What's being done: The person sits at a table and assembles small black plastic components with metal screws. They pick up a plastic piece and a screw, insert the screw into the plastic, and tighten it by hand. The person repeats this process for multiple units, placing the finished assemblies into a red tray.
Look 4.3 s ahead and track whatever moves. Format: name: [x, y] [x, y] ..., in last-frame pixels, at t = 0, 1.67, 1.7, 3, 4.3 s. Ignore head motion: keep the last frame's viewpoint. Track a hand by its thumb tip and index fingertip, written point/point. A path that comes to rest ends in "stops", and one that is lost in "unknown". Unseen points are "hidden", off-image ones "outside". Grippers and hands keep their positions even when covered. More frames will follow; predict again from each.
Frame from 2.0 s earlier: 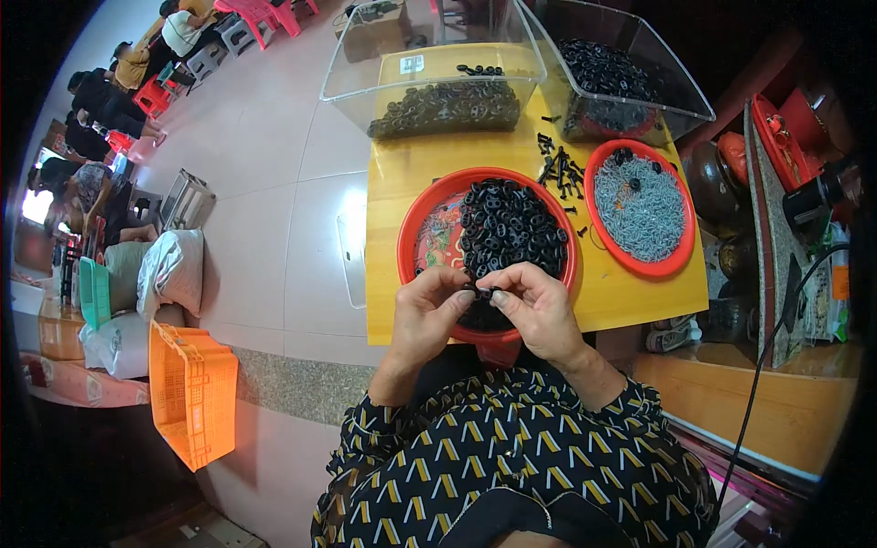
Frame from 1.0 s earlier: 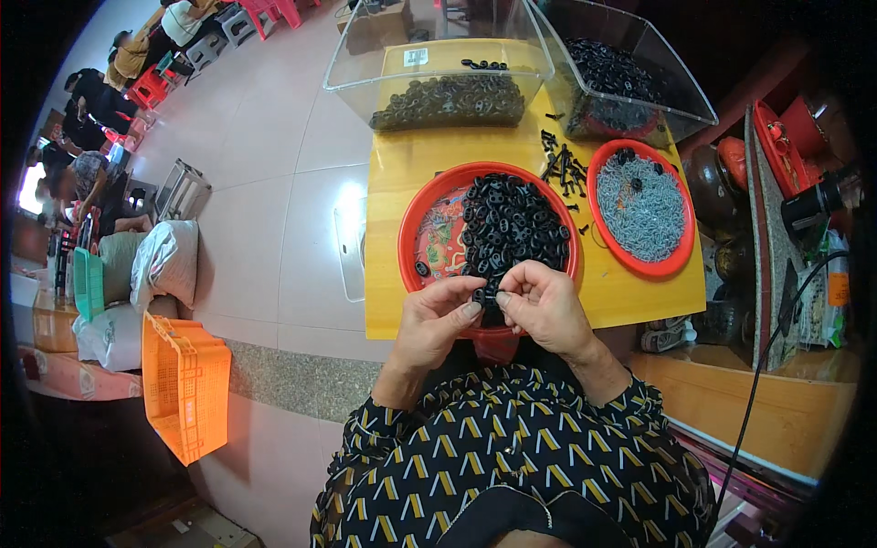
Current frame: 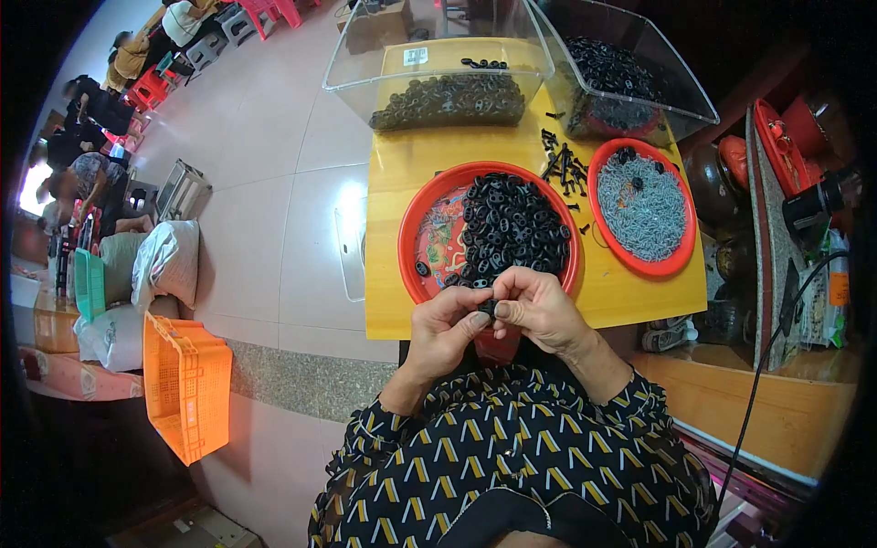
small black plastic insert: hidden hidden hidden [498, 272] [481, 287]
left hand: [485, 316]/[490, 295] [417, 301]/[411, 284] [417, 301]/[412, 283] [425, 252]/[421, 252] [459, 293]/[461, 286]
right hand: [498, 307]/[497, 298] [508, 236]/[511, 230] [505, 242]/[509, 235] [507, 278]/[505, 265] [496, 285]/[491, 287]

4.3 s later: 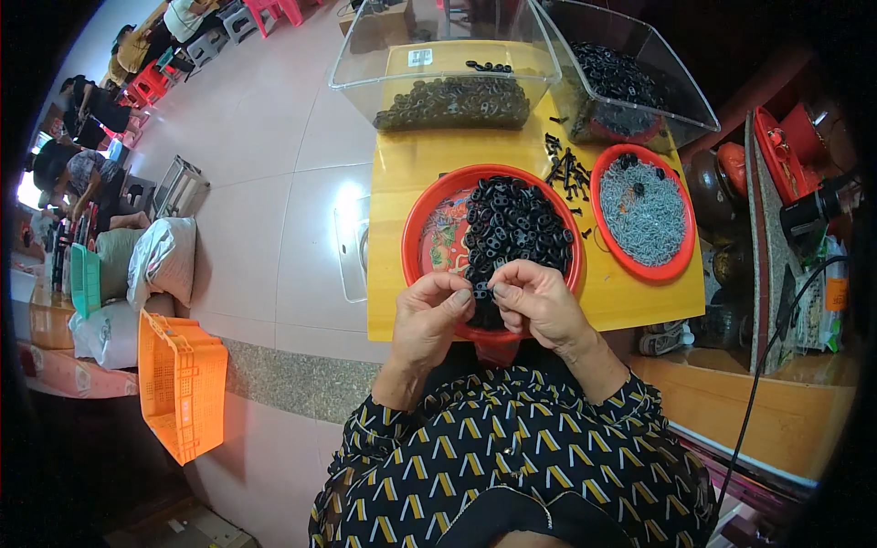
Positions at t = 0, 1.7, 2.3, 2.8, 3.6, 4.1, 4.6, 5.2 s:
black plastic oval ring: [429, 274] [429, 274] [436, 282] [456, 278] [480, 304] [482, 309] [482, 301] [478, 302]
small black plastic insert: [485, 289] [490, 306] [524, 290] [512, 296] [497, 299] [491, 305] [496, 298] [498, 306]
small metal pin: [473, 292] [487, 305] [500, 298] [511, 293] [493, 298] [490, 304] [493, 297] [494, 306]
left hand: [464, 295]/[466, 288] [481, 304]/[480, 297] [423, 278]/[426, 268] [449, 282]/[449, 264] [479, 316]/[478, 293] [475, 311]/[474, 302] [476, 307]/[475, 294] [471, 309]/[476, 291]
right hand: [501, 288]/[496, 289] [495, 304]/[496, 300] [528, 288]/[524, 279] [517, 295]/[514, 290] [502, 300]/[502, 292] [499, 307]/[499, 301] [502, 296]/[500, 292] [504, 306]/[504, 303]

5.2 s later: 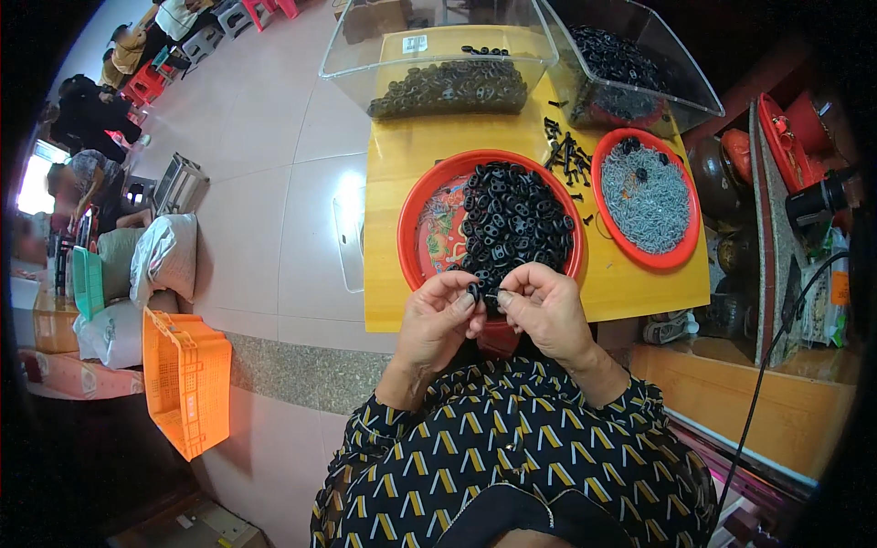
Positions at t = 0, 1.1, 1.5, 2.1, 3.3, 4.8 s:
black plastic oval ring: [474, 292] [485, 304] [491, 309] [488, 294] hidden hidden
left hand: [468, 299]/[473, 280] [484, 313]/[487, 293] [487, 317]/[491, 297] [484, 307]/[485, 279] unknown
right hand: [502, 296]/[502, 293] [497, 304]/[496, 298] [500, 310]/[497, 299] [503, 288]/[495, 288] [618, 265]/[618, 255] [530, 310]/[531, 314]

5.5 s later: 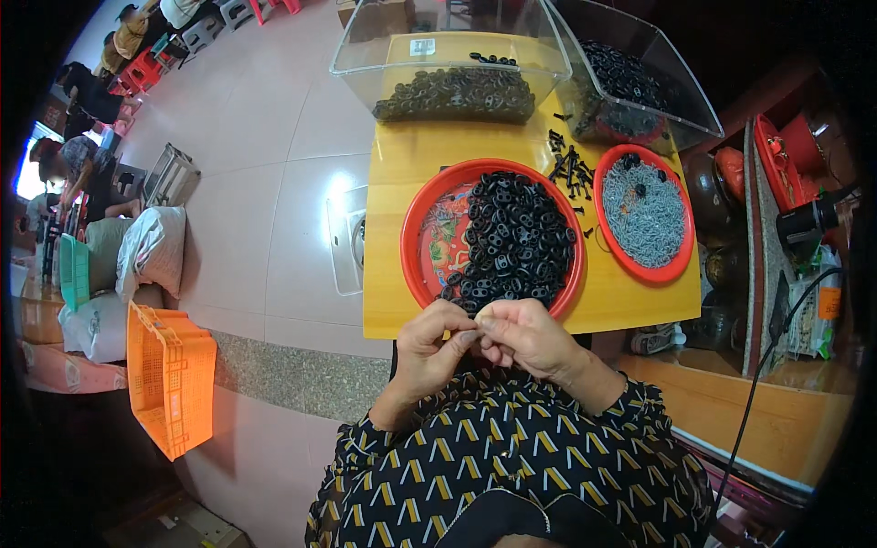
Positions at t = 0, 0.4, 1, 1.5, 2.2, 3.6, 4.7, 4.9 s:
small metal pin: [480, 330] [463, 315] [456, 317] [454, 315] [467, 302] [495, 317] hidden hidden
small black plastic insert: hidden hidden hidden [512, 250] [504, 288] [500, 317] [524, 308] [529, 307]
left hand: [474, 334]/[473, 330] [458, 319]/[456, 316] [452, 320]/[449, 318] [449, 318]/[448, 314] [459, 304]/[462, 301] [489, 318]/[490, 320] [462, 241]/[459, 235] [467, 239]/[464, 233]
right hand: [483, 323]/[479, 333] [504, 240]/[495, 236] [531, 259]/[530, 255] [528, 251]/[519, 242] [505, 293]/[507, 285] [502, 320]/[503, 318] [526, 313]/[526, 308] [527, 310]/[528, 305]

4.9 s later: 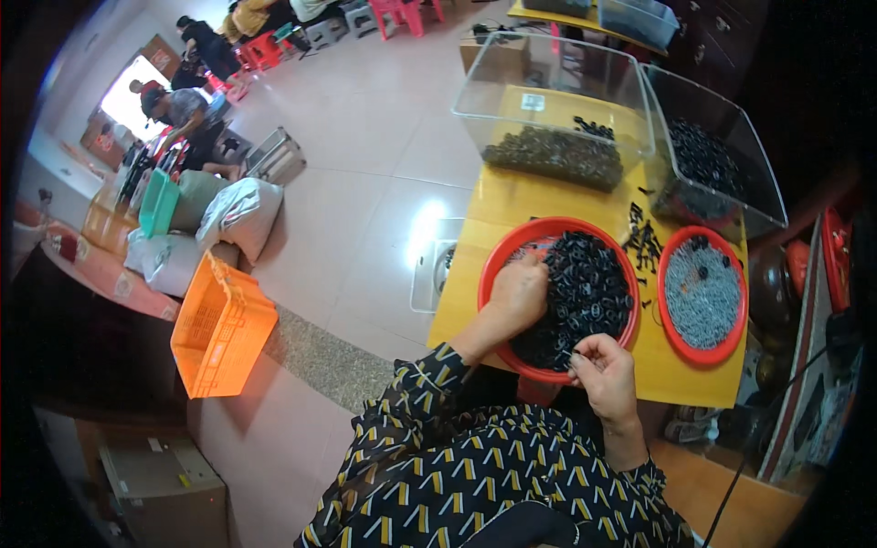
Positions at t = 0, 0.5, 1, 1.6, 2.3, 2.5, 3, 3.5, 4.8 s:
small black plastic insert: [575, 356] [573, 354] [559, 348] [551, 348] [546, 350] [548, 352] [551, 353] [564, 349] [554, 358]
black plastic oval ring: hidden [546, 282] [535, 338] [536, 341] [542, 349] [543, 351] [547, 352] [545, 347] [551, 357]
left hand: [538, 286]/[537, 280] [540, 293]/[539, 282] [533, 347]/[540, 323] [531, 351]/[538, 330] [535, 357]/[543, 339] [536, 359]/[545, 342] [542, 359]/[550, 342] [541, 358]/[547, 339] [545, 362]/[553, 345]
right hand: [574, 358]/[575, 354] [573, 351]/[573, 351] [563, 351]/[564, 346] [552, 351]/[556, 347] [554, 351]/[552, 347] [555, 353]/[553, 348] [558, 353]/[556, 350] [565, 351]/[566, 352] [562, 358]/[560, 350]

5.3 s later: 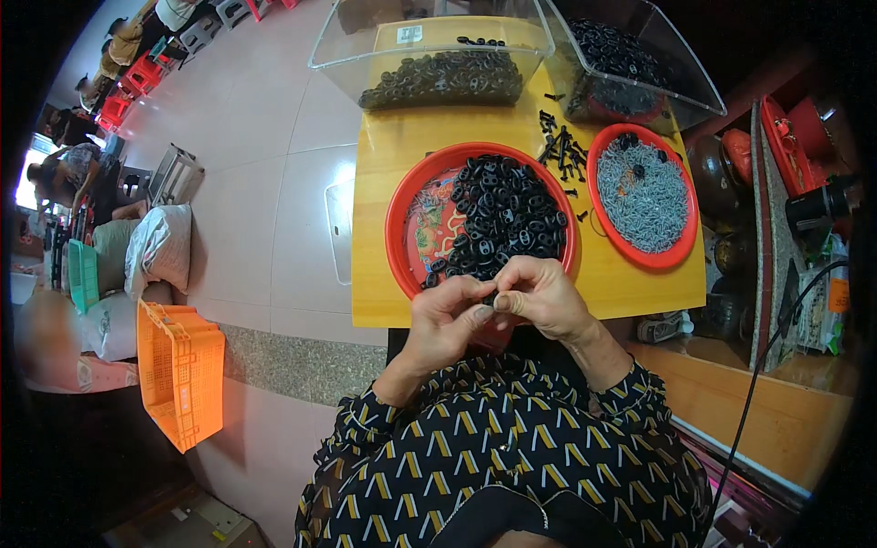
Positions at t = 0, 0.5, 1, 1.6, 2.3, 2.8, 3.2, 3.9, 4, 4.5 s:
small black plastic insert: hidden hidden hidden hidden hidden hidden [520, 251] [500, 281] [492, 289] [474, 293]
left hand: [487, 308]/[492, 287] [484, 301]/[486, 275] [446, 299]/[436, 274] [437, 296]/[432, 279] [447, 229]/[444, 220] [452, 233]/[447, 228] [455, 249]/[455, 245] [472, 284]/[469, 268] [458, 290]/[455, 267] [452, 289]/[447, 271]
right hand: [497, 298]/[503, 296] [513, 277]/[506, 281] [626, 83]/[616, 87] [523, 220]/[519, 216] [524, 227]/[516, 211] [523, 226]/[512, 215] [531, 248]/[534, 243] [508, 283]/[507, 275] [500, 291]/[496, 280] [480, 298]/[478, 289]

